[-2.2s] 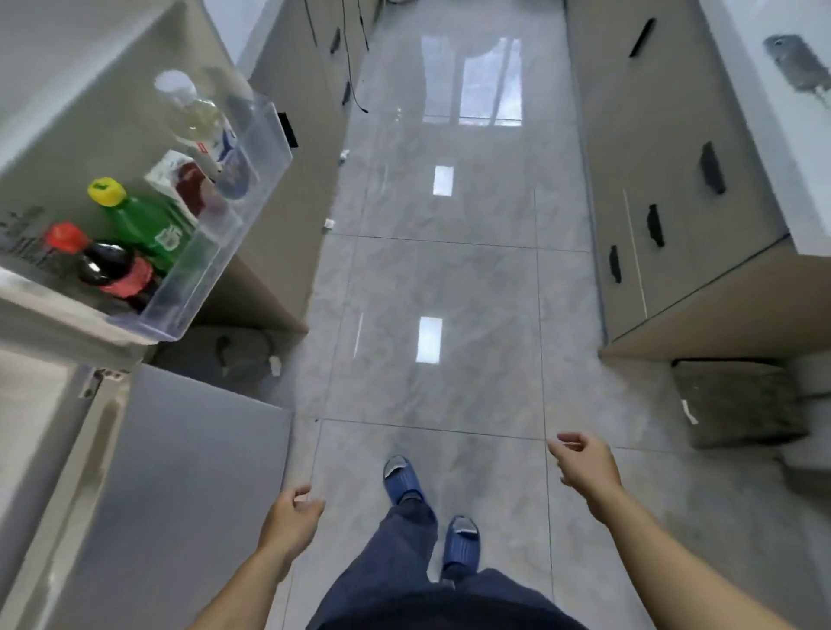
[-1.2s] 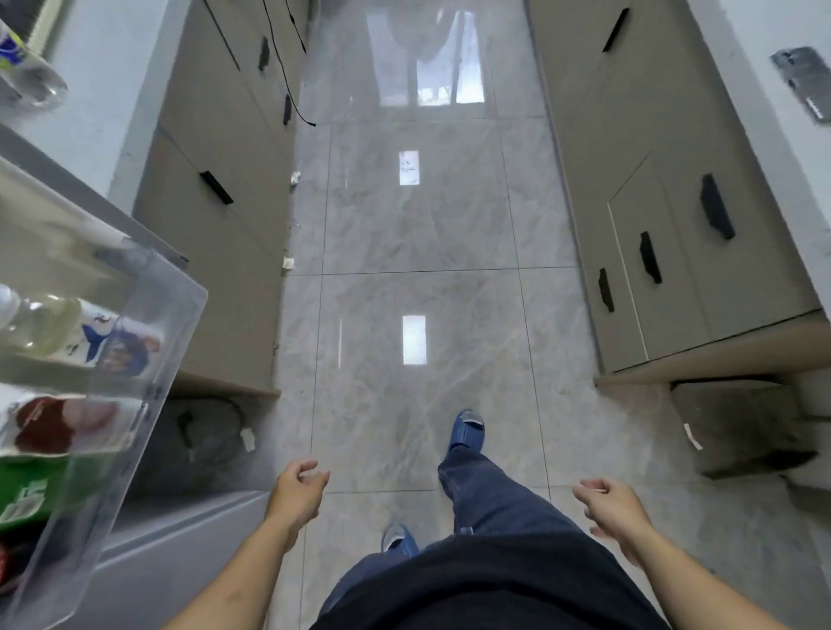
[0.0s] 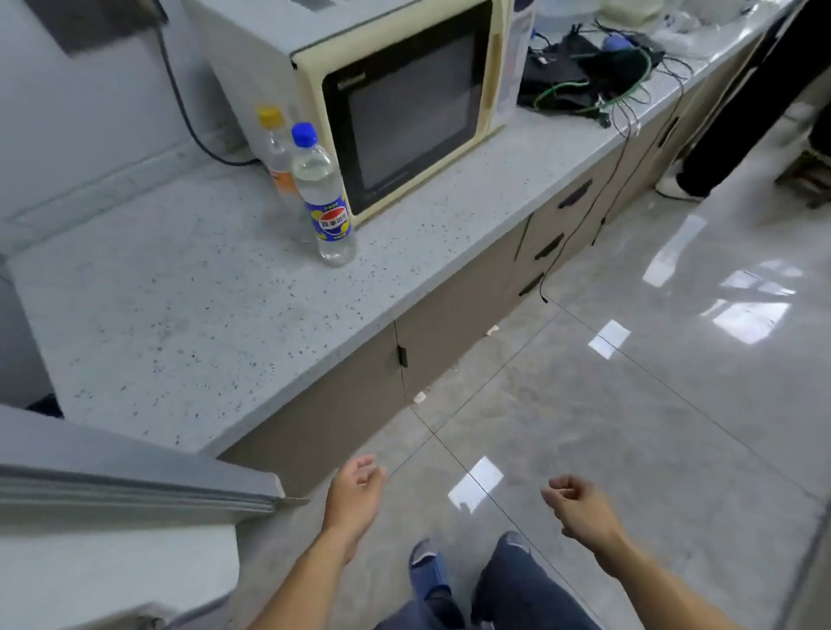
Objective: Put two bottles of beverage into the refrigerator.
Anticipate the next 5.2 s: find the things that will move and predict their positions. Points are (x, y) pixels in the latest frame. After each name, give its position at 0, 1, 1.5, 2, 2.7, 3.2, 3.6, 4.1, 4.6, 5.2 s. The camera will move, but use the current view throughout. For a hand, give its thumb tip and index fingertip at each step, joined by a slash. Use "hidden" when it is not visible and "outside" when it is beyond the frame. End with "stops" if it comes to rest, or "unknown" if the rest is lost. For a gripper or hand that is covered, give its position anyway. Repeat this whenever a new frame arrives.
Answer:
clear bottle with yellow cap and orange label: (283, 175) (283, 175) (295, 202) (297, 304) (358, 627) outside hidden hidden hidden hidden
clear Pepsi bottle with blue cap and blue label: (325, 201) (349, 216) (391, 217) (412, 243) (393, 465) outside outside outside hidden hidden
left hand: (379, 470)/(376, 460) (303, 196)/(260, 186) (324, 200)/(285, 193) (301, 287)/(299, 295) (345, 586)/(350, 587) outside unknown
right hand: (543, 495)/(548, 495) (334, 210)/(353, 180) (374, 219)/(394, 186) (388, 240)/(393, 228) (384, 494)/(365, 476) outside outside unknown

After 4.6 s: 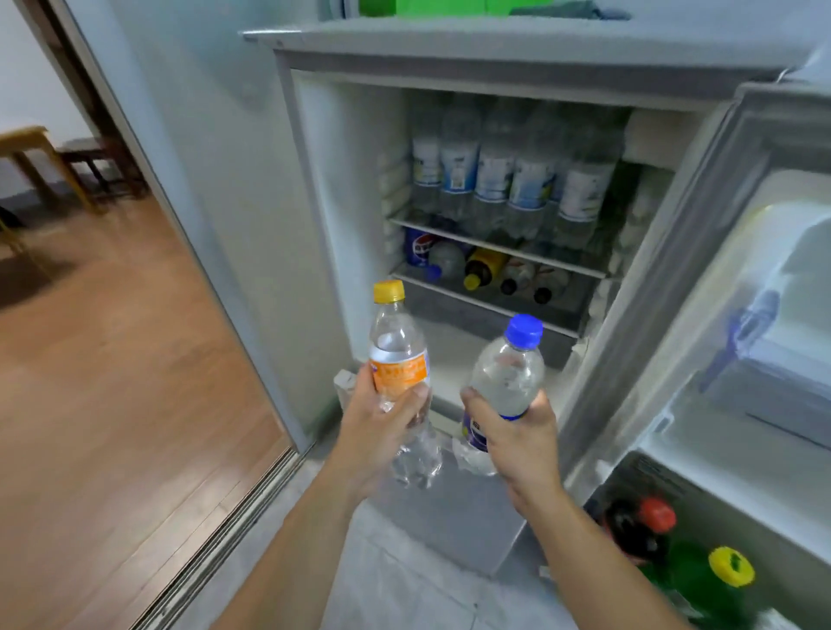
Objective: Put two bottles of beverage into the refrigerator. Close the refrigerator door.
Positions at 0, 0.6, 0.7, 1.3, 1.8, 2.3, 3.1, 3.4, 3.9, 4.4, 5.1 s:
clear bottle with yellow cap and orange label: (401, 381) (419, 195) (428, 183) (461, 160) (464, 166) stops
clear Pepsi bottle with blue cap and blue label: (499, 396) (548, 191) (548, 191) (547, 184) stops
silver upper refrigerator door: (734, 390) (734, 390) (734, 390) (734, 390) (734, 390) (734, 390) (734, 390) (734, 390) outside outside outside
left hand: (425, 386)/(409, 361) (439, 213)/(423, 191) (449, 195)/(432, 175) (479, 171)/(467, 151) (474, 198)/(462, 183) (453, 230)/(442, 220) (488, 466)/(481, 446) outside outside outside outside
right hand: (467, 394)/(489, 379) (527, 180)/(576, 181) (533, 177)/(575, 176) (527, 211)/(571, 199) (527, 218)/(561, 218) (519, 245)/(556, 233) (553, 506)/(553, 497) outside outside unknown

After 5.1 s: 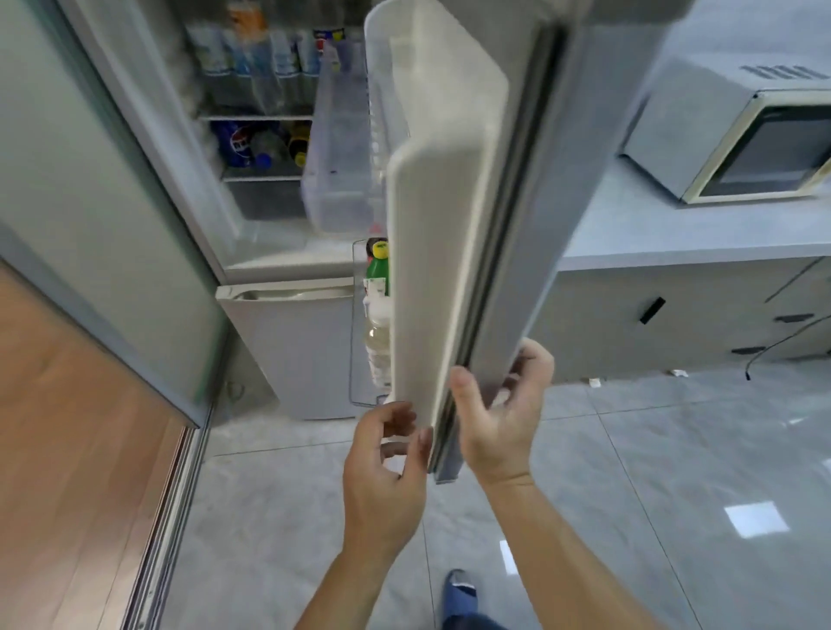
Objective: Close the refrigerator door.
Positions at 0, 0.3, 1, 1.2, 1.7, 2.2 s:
silver upper refrigerator door: (461, 227) (308, 188) (273, 122) (268, 115) (272, 111) (266, 118)
left hand: (426, 426)/(412, 406) (310, 390)/(268, 364) (142, 215)/(131, 214) (139, 180)/(137, 188) (163, 156)/(164, 170) (181, 184)/(176, 202)
right hand: (454, 368)/(497, 349) (302, 334)/(339, 297) (251, 170)/(270, 150) (241, 157)/(260, 138) (229, 148)/(262, 122) (233, 150)/(258, 117)

